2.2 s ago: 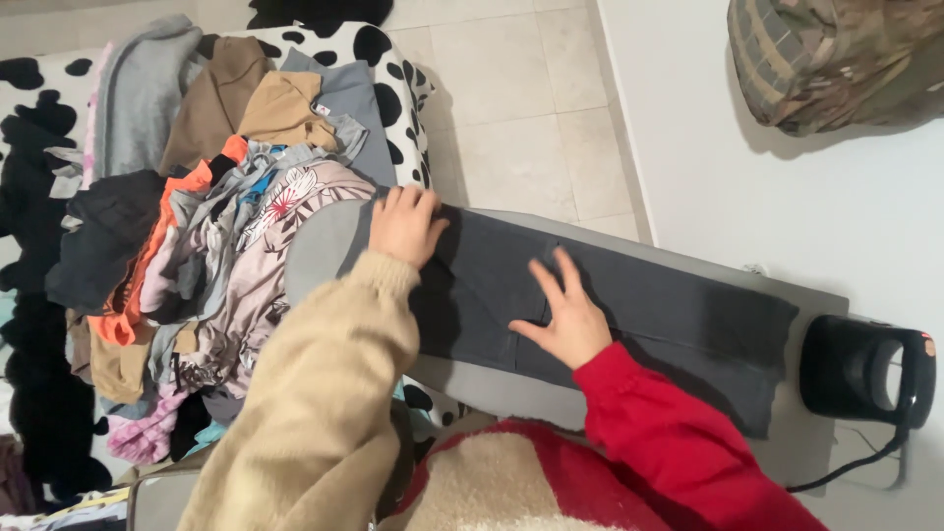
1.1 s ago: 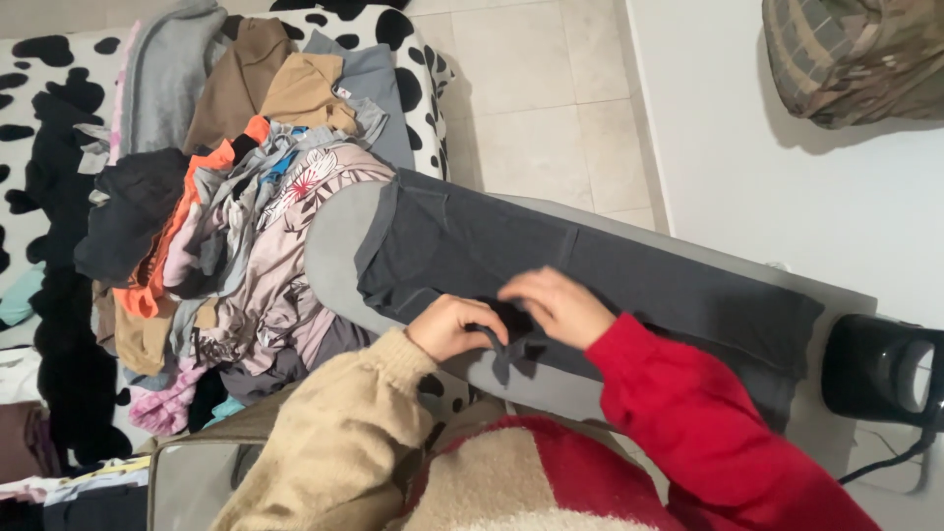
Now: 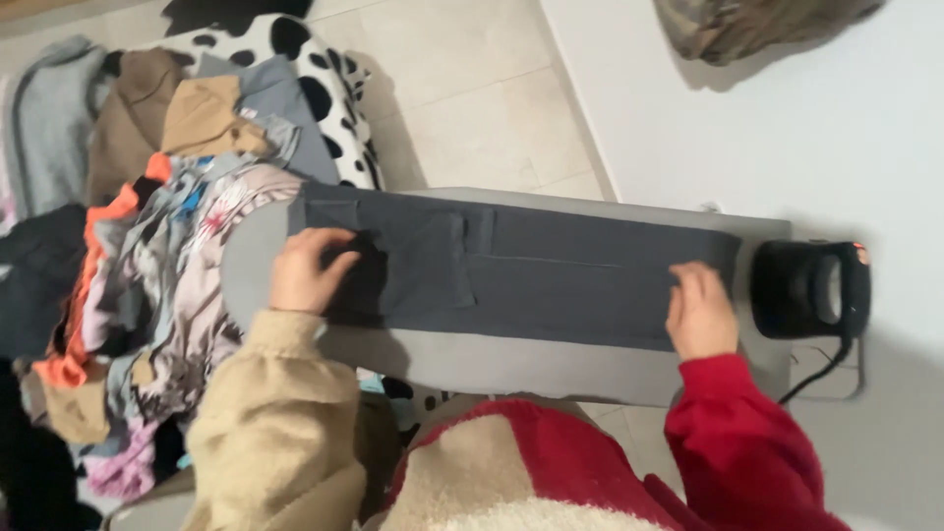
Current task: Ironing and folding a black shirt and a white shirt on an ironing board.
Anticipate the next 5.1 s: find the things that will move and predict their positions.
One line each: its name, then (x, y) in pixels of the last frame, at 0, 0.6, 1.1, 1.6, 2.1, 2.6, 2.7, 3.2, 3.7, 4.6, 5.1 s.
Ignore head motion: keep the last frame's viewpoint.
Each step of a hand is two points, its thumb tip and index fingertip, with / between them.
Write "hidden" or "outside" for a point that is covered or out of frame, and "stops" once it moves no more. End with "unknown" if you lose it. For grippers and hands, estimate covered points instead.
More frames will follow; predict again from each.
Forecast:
dark gray-black T-shirt: (509, 273) (510, 269) (498, 265) (501, 259) (496, 255) (409, 267) (396, 269) (285, 279) (421, 279) (453, 284) (463, 284)
left hand: (353, 257)/(347, 237) (305, 314)/(290, 306) (305, 309)/(293, 311) (307, 309)/(293, 311) (298, 307)/(278, 297) (315, 305)/(289, 309) (313, 302)/(291, 313) (133, 337)/(100, 349) (473, 338)/(465, 320) (565, 365)/(564, 338) (415, 264)/(387, 227)
right hand: (681, 292)/(682, 269) (500, 286)/(503, 274) (451, 245)/(472, 232) (461, 295)/(482, 221) (430, 290)/(437, 239) (339, 213)/(336, 184) (327, 205)/(322, 179) (213, 198)/(195, 186) (477, 196)/(466, 201) (552, 243)/(542, 223) (493, 298)/(513, 240)

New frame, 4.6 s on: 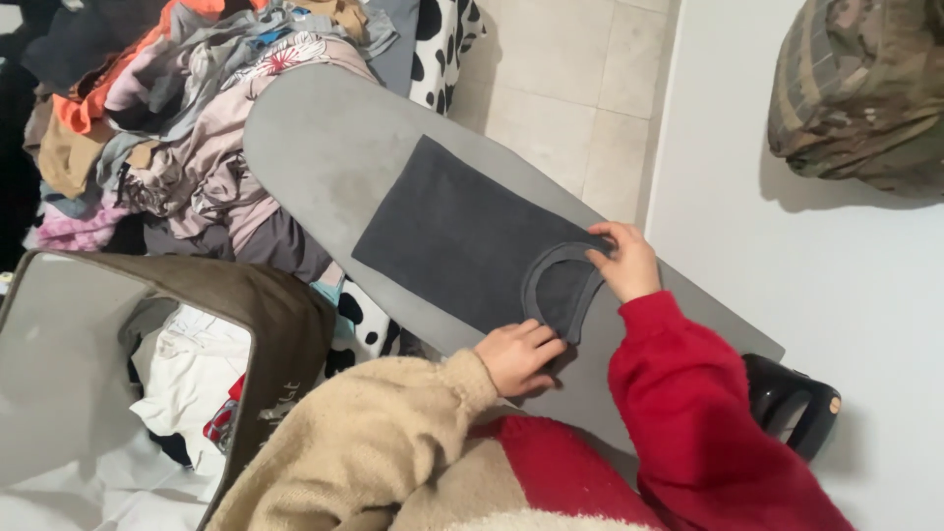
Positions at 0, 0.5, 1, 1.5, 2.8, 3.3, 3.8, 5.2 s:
dark gray-black T-shirt: (479, 248) (490, 253) (488, 253) (488, 279) outside outside outside (92, 441)
left hand: (544, 373)/(557, 348) (457, 210)/(451, 163) (377, 214)/(363, 190) (386, 295)/(392, 301) outside outside outside outside/(57, 527)
right hand: (588, 261)/(588, 240) (509, 280)/(557, 237) (480, 325)/(493, 298) (406, 314)/(379, 317) outside outside outside outside

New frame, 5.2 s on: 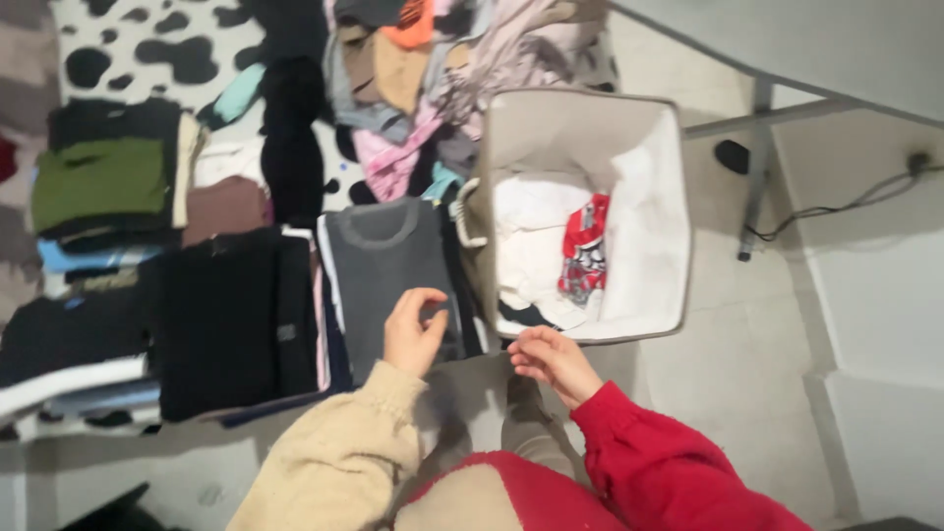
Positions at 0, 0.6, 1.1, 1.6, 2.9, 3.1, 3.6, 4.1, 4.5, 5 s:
white T-shirt: (531, 268) (531, 268) (509, 279) (530, 230) (861, 358) (914, 381) outside outside outside (796, 128)
left hand: (440, 310)/(439, 297) (563, 265)/(560, 255) (537, 283)/(530, 265) (545, 252)/(508, 219) outside outside (893, 263)/(911, 251) outside outside (734, 32)/outside
right hand: (527, 340)/(520, 341) (546, 246)/(543, 244) (526, 243)/(510, 241) (554, 180)/(547, 175) outside outside outside outside outside outside

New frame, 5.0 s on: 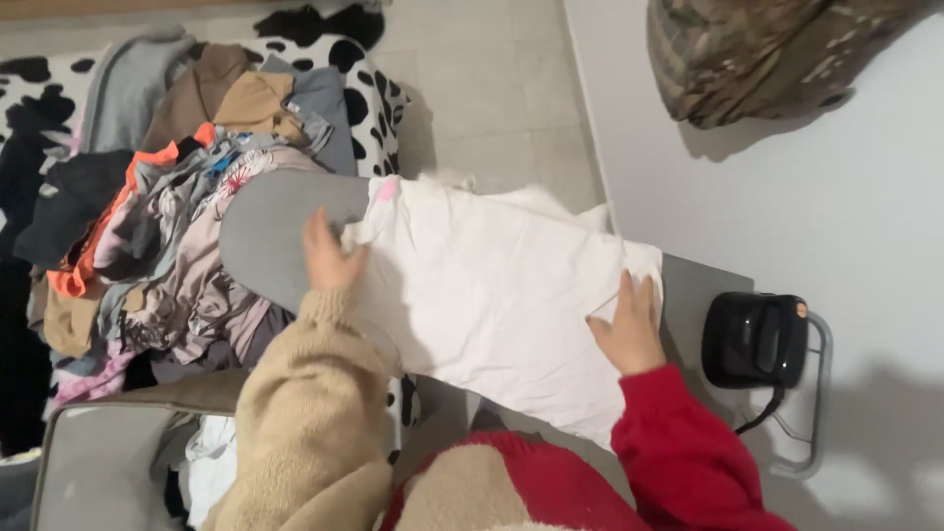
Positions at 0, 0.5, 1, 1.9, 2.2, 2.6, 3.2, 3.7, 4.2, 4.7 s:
white T-shirt: (499, 302) (502, 306) (539, 180) (490, 276) (490, 271) (492, 269) (492, 257) stops
black clothes iron: (754, 339) (754, 339) (754, 339) (754, 339) (737, 316) (709, 317) (567, 286) (647, 314) (530, 288) (652, 325)
left hand: (363, 244)/(317, 207) (357, 277)/(360, 282) (352, 113)/(352, 76) (345, 263)/(324, 266) (354, 268)/(326, 267) (354, 276)/(327, 277) (372, 269)/(334, 263) (353, 259)/(338, 264) (344, 255)/(336, 264) (350, 261)/(332, 264)
right hand: (591, 319)/(632, 272) (614, 405)/(632, 406) (759, 244)/(788, 212) (686, 358)/(698, 345) (754, 309)/(774, 310) (740, 291)/(725, 302) (581, 266)/(579, 284) (676, 286)/(664, 308) (540, 271)/(548, 286) (678, 299)/(669, 324)

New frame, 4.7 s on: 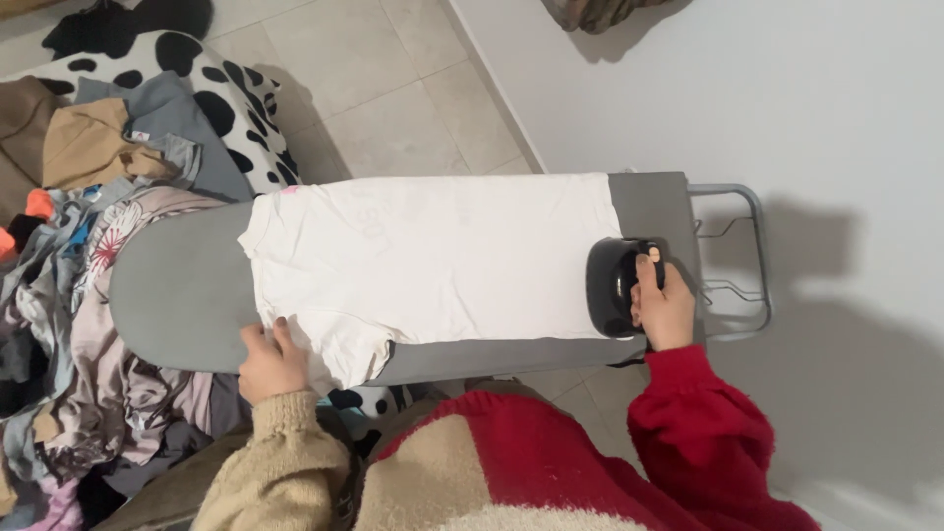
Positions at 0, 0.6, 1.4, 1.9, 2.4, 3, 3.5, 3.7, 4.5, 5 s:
white T-shirt: (435, 263) (444, 259) (437, 259) (413, 219) (397, 219) (386, 295) (426, 243) (426, 268) (436, 271) (445, 267)
black clothes iron: (624, 286) (397, 327) (420, 304) (240, 265) (221, 300) (246, 290) (290, 331) (317, 235) (412, 208) (437, 330)
left hand: (282, 322)/(262, 329) (268, 323)/(260, 326) (268, 251)/(248, 266) (246, 280)/(239, 291) (268, 325)/(266, 334) (261, 334)/(264, 336) stops
right hand: (644, 256)/(640, 283) (401, 331)/(414, 318) (469, 305)/(483, 287) (259, 258)/(290, 231) (250, 296)/(274, 265) (260, 282)/(287, 252) (316, 318)/(340, 291) (326, 213)/(358, 195) (419, 181)/(447, 171) (467, 338)/(477, 316)

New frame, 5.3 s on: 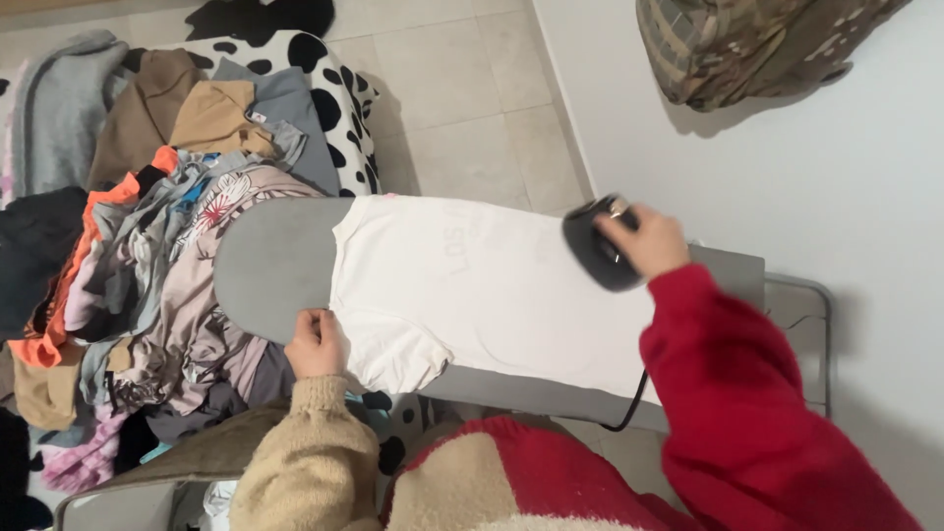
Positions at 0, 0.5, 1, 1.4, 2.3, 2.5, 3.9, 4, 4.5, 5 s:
white T-shirt: (499, 295) (514, 294) (514, 293) (512, 289) (496, 286) (496, 273) (506, 269) (499, 263) (480, 287) (475, 288)
black clothes iron: (603, 243) (584, 335) (668, 254) (681, 343) (621, 291) (517, 321) (374, 290) (362, 284) (387, 334) (342, 345)
left hand: (327, 314)/(324, 316) (327, 315)/(324, 316) (327, 315)/(324, 318) (325, 315)/(323, 317) (345, 333)/(330, 338) (334, 325)/(324, 327) (329, 274)/(324, 272) (336, 305)/(332, 301) (331, 347)/(330, 349) (274, 332)/(270, 327)
right hand: (600, 220)/(620, 224) (586, 343)/(589, 320) (671, 222)/(689, 236) (692, 319)/(700, 342) (633, 266)/(637, 283) (518, 323)/(532, 318) (357, 284)/(385, 271) (343, 274)/(372, 265) (374, 326)/(402, 314) (328, 342)/(351, 327)

